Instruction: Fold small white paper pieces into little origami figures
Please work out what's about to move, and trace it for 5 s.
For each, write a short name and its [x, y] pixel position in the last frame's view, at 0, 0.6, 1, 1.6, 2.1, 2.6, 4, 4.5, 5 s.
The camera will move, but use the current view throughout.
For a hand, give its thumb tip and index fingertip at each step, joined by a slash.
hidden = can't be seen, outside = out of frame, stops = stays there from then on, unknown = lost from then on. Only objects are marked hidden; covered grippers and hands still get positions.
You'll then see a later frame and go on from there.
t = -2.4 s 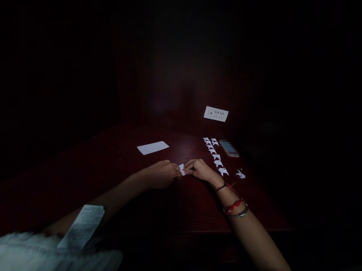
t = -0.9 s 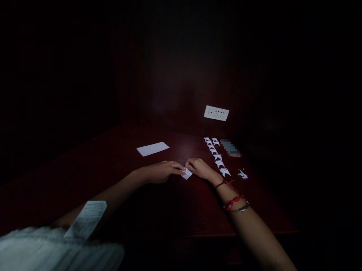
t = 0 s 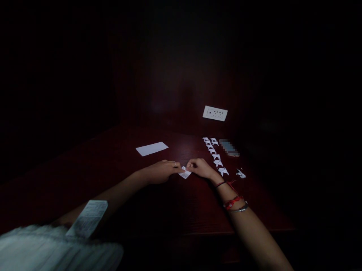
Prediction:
left hand: [170, 172]/[186, 172] [171, 172]/[187, 172] [170, 171]/[187, 172] [169, 170]/[185, 172] [175, 169]/[184, 168] [179, 173]/[183, 169] stops

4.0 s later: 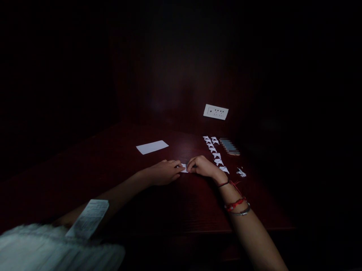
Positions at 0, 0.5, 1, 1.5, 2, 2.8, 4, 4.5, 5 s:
right hand: [192, 171]/[187, 173] [194, 170]/[187, 171] [188, 168]/[189, 166] [192, 165]/[189, 160] [188, 171]/[187, 167] [189, 171]/[187, 172] [189, 166]/[188, 167] stops

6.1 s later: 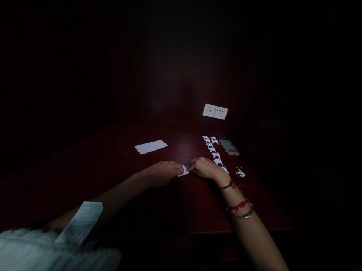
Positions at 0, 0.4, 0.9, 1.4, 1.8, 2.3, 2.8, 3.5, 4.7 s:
right hand: [195, 170]/[186, 172] [196, 170]/[186, 169] [197, 164]/[191, 165] [187, 168]/[182, 164] [186, 168]/[184, 165] [187, 168]/[186, 166] [187, 170]/[185, 169] [187, 171]/[184, 173] [191, 173]/[182, 172]

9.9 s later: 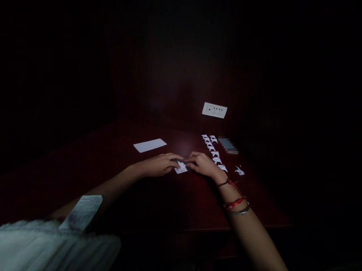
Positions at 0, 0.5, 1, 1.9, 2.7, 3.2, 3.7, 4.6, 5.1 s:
right hand: [189, 166]/[183, 162] [188, 166]/[185, 167] [185, 170]/[186, 171] [186, 169]/[184, 171] [189, 169]/[183, 169] [190, 172]/[186, 172] [191, 172]/[187, 172] [188, 170]/[183, 169] [189, 169]/[182, 167]

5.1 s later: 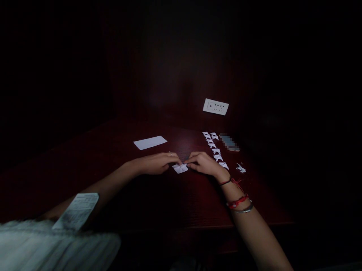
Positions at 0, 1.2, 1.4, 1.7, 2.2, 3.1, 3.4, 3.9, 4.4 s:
left hand: [167, 165]/[183, 167] [169, 167]/[184, 170] [169, 166]/[183, 170] [170, 167]/[182, 170] [175, 170]/[178, 168] stops
right hand: [190, 166]/[183, 165] [190, 171]/[182, 171] [189, 171]/[182, 172] [192, 170]/[185, 172] [189, 173]/[184, 170] [188, 166]/[192, 167] [188, 168]/[186, 164] [186, 172]/[185, 167] [187, 168]/[184, 170]

